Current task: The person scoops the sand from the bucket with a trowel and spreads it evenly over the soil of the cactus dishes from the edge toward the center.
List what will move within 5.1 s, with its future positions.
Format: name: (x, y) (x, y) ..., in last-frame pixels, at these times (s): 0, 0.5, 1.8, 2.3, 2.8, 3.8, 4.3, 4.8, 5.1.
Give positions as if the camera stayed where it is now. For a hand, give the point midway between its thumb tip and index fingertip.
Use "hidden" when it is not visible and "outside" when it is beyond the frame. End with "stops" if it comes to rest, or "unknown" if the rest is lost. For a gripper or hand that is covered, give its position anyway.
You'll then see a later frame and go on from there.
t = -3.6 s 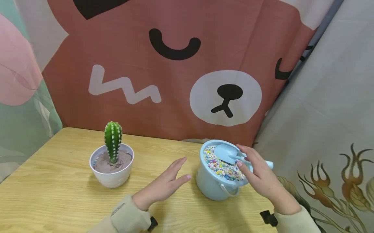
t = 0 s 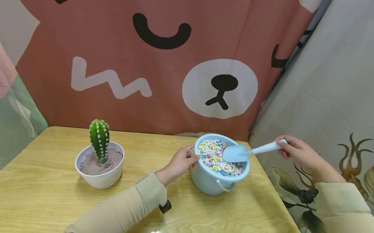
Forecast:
light blue plastic trowel: (250, 152) (247, 153) (244, 148) (244, 149) (235, 152) stops
right hand: (278, 144) (273, 145) (272, 135) (273, 137) (260, 141) (260, 145) stops

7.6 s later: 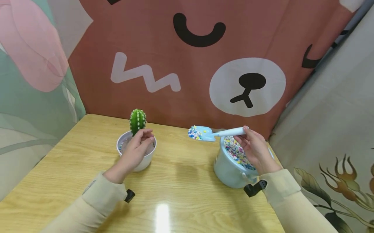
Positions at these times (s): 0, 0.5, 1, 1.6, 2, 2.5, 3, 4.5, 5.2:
light blue plastic trowel: (215, 134) (206, 134) (199, 136) (191, 135) (182, 135) (179, 136) (176, 137) stops
left hand: (153, 134) (128, 132) (116, 136) (120, 139) stops
right hand: (244, 126) (234, 127) (227, 127) (218, 125) (208, 125) (204, 125) (201, 126) (198, 122) (196, 121)

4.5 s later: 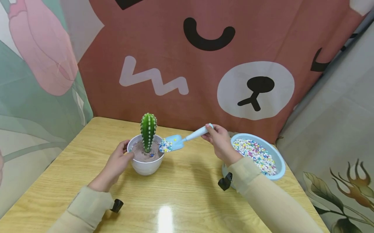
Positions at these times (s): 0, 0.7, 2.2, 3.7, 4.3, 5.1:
right hand: (207, 125) (206, 124) (205, 120) (200, 118) stops

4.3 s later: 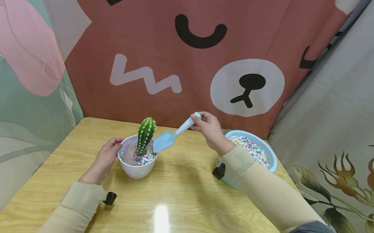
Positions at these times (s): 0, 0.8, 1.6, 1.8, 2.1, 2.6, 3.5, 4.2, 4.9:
light blue plastic trowel: (175, 135) (175, 132) (181, 132) (183, 132) (188, 132) (197, 132) (229, 131) (251, 137) (260, 142)
left hand: (123, 141) (124, 141) (117, 135) (116, 132) (117, 129) (122, 124) (164, 131) (196, 140) (213, 150)
right hand: (193, 115) (193, 114) (203, 115) (207, 116) (212, 117) (224, 120) (258, 124) (280, 131) (290, 138)

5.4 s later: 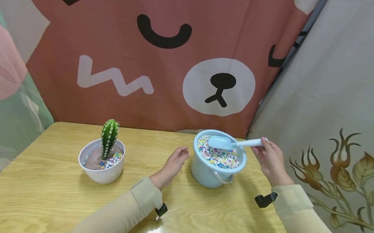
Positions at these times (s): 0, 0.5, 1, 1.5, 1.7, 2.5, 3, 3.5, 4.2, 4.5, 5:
light blue plastic trowel: (235, 144) (240, 147) (247, 145) (251, 144) (249, 144) (241, 146) (229, 151) (227, 149) (232, 148) (234, 147) (237, 146)
left hand: (190, 151) (198, 146) stops
right hand: (263, 138) (270, 141) (276, 137) (277, 131) (275, 129) (264, 135) (251, 141) (252, 142) (258, 139) (259, 137) (263, 138)

